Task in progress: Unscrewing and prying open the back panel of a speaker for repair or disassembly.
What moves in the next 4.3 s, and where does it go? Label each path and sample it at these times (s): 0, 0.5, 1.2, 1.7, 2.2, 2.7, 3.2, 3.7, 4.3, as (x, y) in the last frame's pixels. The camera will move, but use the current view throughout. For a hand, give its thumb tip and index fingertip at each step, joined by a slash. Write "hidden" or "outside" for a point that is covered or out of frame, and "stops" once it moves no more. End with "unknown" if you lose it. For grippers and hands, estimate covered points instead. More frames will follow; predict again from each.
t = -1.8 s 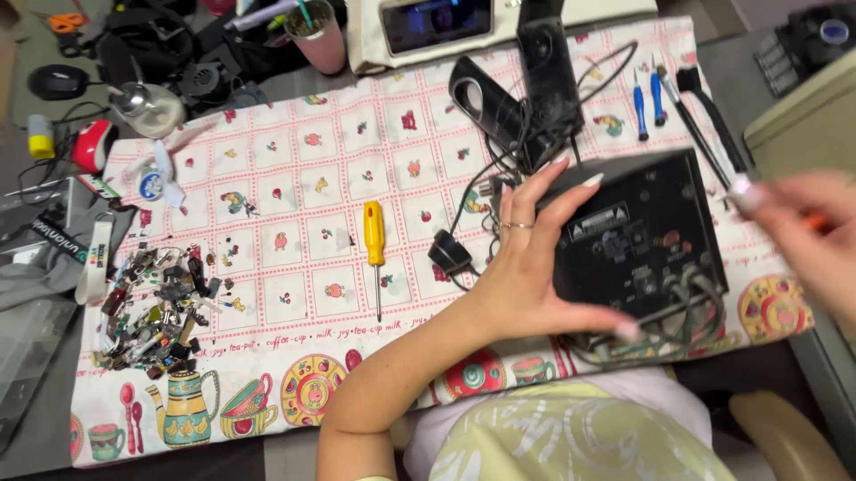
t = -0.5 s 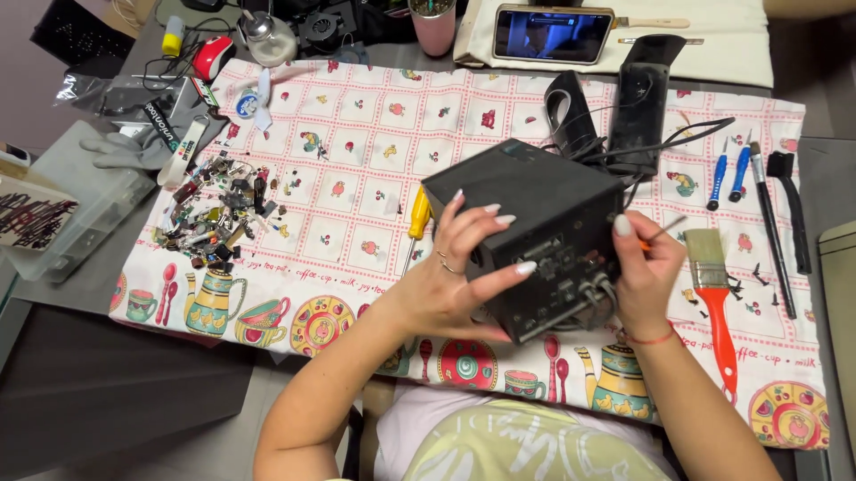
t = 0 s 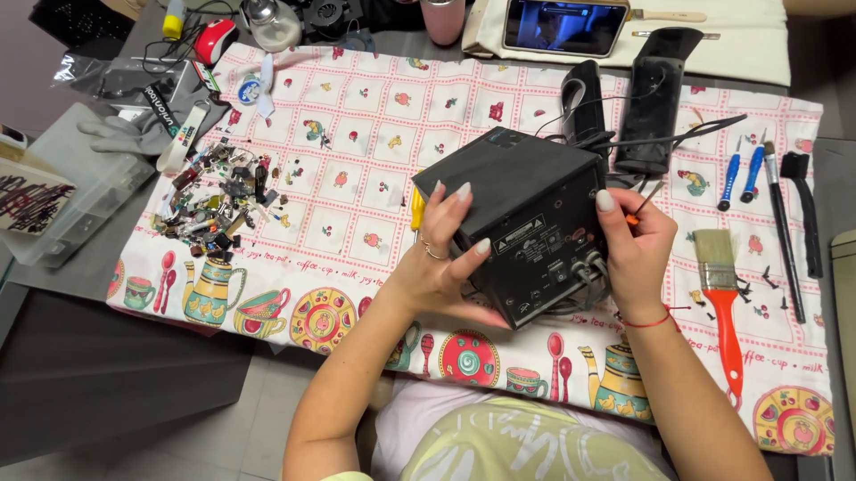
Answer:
black speaker box: (515, 224) (515, 211) (555, 225) (537, 214) (541, 213) stops
orange-handled screwdriver: (637, 214) (634, 190) (705, 242) (665, 283) (585, 266) (586, 267) (590, 259) (583, 265) (581, 264)
left hand: (509, 329)/(496, 249) (508, 312)/(486, 225) (530, 347)/(544, 269) (523, 332)/(514, 241) (527, 330)/(515, 240) (528, 331)/(516, 242) (531, 331)/(516, 242) (531, 336)/(523, 252) (530, 335)/(521, 249)
right hand: (606, 195)/(596, 197) (599, 171)/(593, 173) (658, 205)/(661, 227) (651, 277)/(662, 227) (595, 283)/(596, 266) (607, 283)/(600, 268) (628, 284)/(606, 252) (592, 267)/(651, 301) (608, 275)/(611, 272)

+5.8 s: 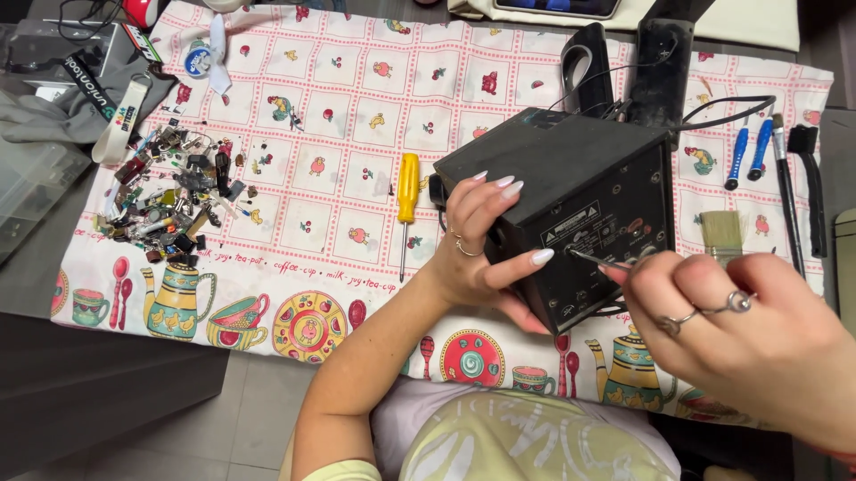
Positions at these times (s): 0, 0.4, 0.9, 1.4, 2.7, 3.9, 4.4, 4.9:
orange-handled screwdriver: (605, 265) (660, 252) (573, 272) (633, 248) (605, 271) (606, 279) (607, 280) (640, 278)
left hand: (546, 346)/(540, 253) (546, 345)/(540, 251) (546, 350)/(549, 274) (552, 346)/(539, 262) (550, 339)/(553, 259) (554, 344)/(560, 270) (553, 345)/(559, 271) (568, 344)/(572, 281)
right hand: (606, 282)/(668, 273) (634, 260)/(680, 277) (580, 264)/(603, 269) (648, 267)/(637, 260) (619, 274)/(630, 282) (614, 285)/(647, 330) (621, 291)/(642, 321) (655, 286)/(683, 347)

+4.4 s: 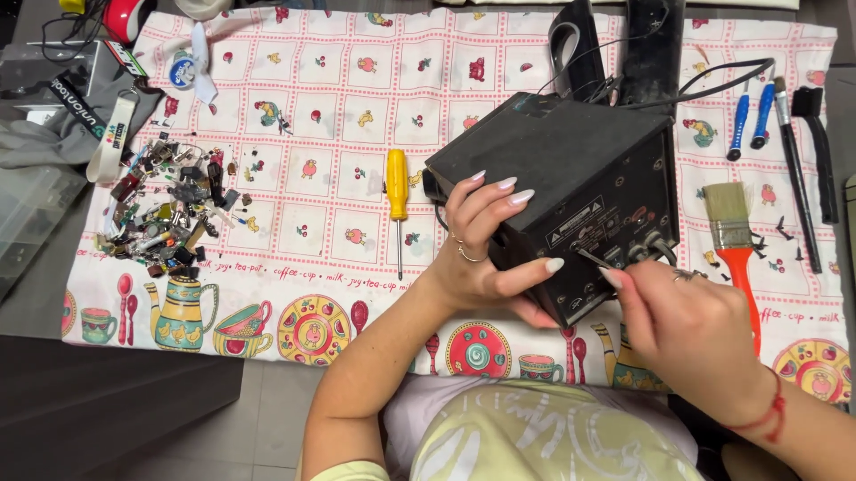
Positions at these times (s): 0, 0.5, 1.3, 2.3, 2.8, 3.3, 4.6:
orange-handled screwdriver: (605, 267) (637, 264) (602, 267) (598, 263) (600, 257) (599, 243) (642, 270)
left hand: (551, 339)/(551, 263) (566, 337)/(566, 273) (562, 332)/(562, 268) (560, 326)/(550, 264) (555, 329)/(543, 260) (548, 330)/(543, 264) (538, 327)/(536, 255)
right hand: (620, 278)/(643, 307) (653, 272)/(685, 332) (621, 280)/(627, 299) (611, 277)/(645, 317) (605, 268)/(649, 288) (621, 244)/(673, 265) (618, 253)/(672, 248)

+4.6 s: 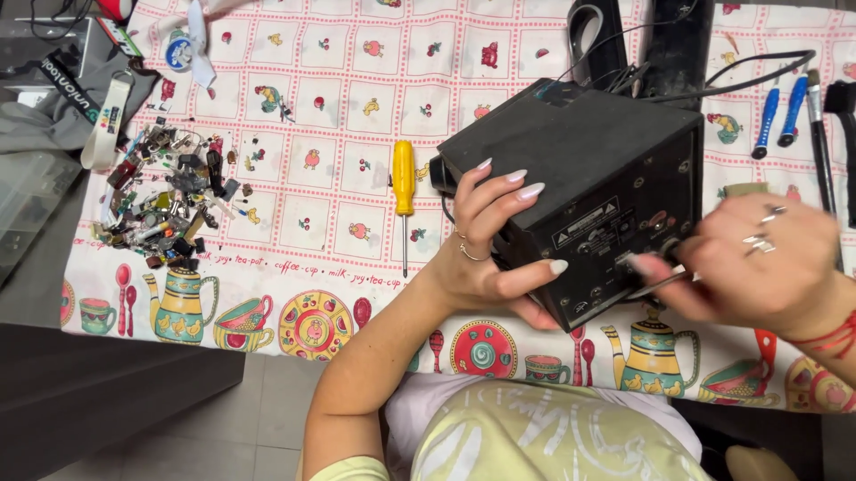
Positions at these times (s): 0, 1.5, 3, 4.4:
orange-handled screwdriver: (666, 282) (577, 285) (588, 284) (613, 275)
left hand: (553, 340)/(554, 264) (548, 345)/(554, 272) (555, 343)/(550, 267) (578, 333)/(571, 277)
right hand: (641, 264)/(700, 260) (598, 244)/(615, 248) (594, 275)/(628, 278) (618, 281)/(648, 336)

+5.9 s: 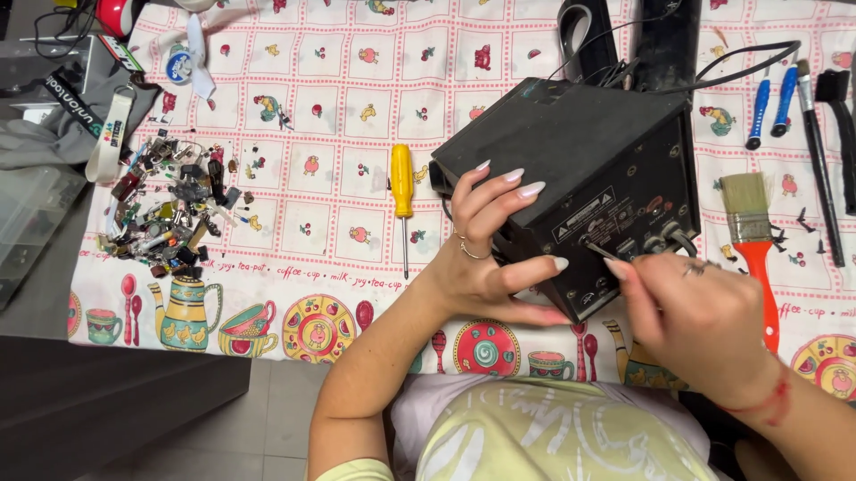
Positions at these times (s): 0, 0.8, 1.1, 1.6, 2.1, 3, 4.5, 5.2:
black speaker box: (570, 191) (573, 189) (576, 188) (580, 186) (589, 208) (593, 241) (567, 222) (563, 224)
orange-handled screwdriver: (611, 258) (646, 234) (631, 239) (625, 263) (586, 312) (573, 321) (537, 326) (543, 330)
left hand: (574, 326)/(557, 263) (569, 329)/(564, 275) (568, 332)/(566, 280) (574, 298)/(572, 294) (535, 318)/(537, 324) (523, 337)/(540, 337) (509, 315)/(504, 291) (505, 300)/(503, 290)
right hand: (621, 267)/(649, 293) (670, 233)/(670, 222) (651, 234)/(687, 233) (646, 265)/(663, 261) (601, 312)/(618, 319) (591, 336)/(610, 362) (554, 339)/(607, 367) (564, 357)/(569, 335)

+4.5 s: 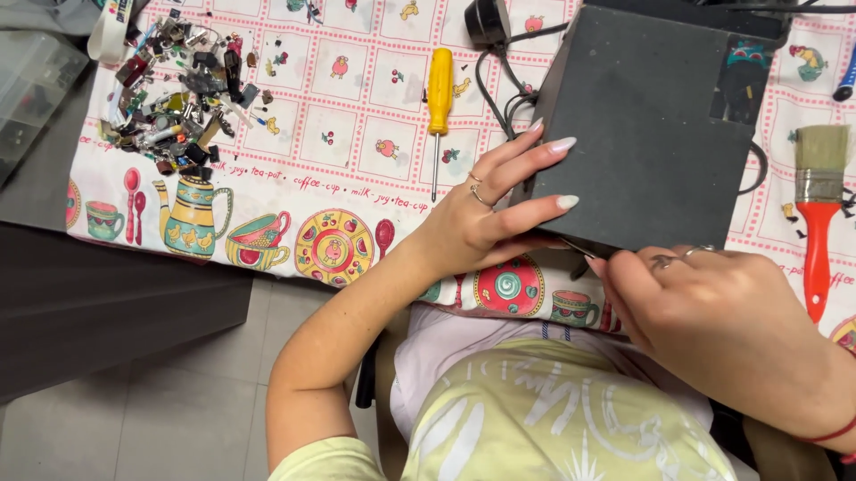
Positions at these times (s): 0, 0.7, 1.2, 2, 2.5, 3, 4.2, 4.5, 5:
orange-handled screwdriver: (586, 254) (584, 265) (590, 259) (595, 264) (583, 259) (580, 258) (645, 285) (659, 282) (665, 279)
left hand: (557, 239)/(564, 205) (553, 224)/(562, 203) (556, 240)/(562, 204) (557, 238)/(560, 200) (557, 237)/(561, 198) (557, 239)/(560, 197) (571, 251)/(550, 239) (561, 248)/(553, 240) (558, 241)/(552, 242)
right hand: (605, 268)/(661, 303) (603, 295)/(613, 272) (606, 276)/(629, 283) (599, 271)/(593, 288) (595, 272)/(586, 303) (593, 275)/(620, 307) (664, 299)/(660, 301) (676, 291)/(672, 301) (682, 290)/(675, 297)

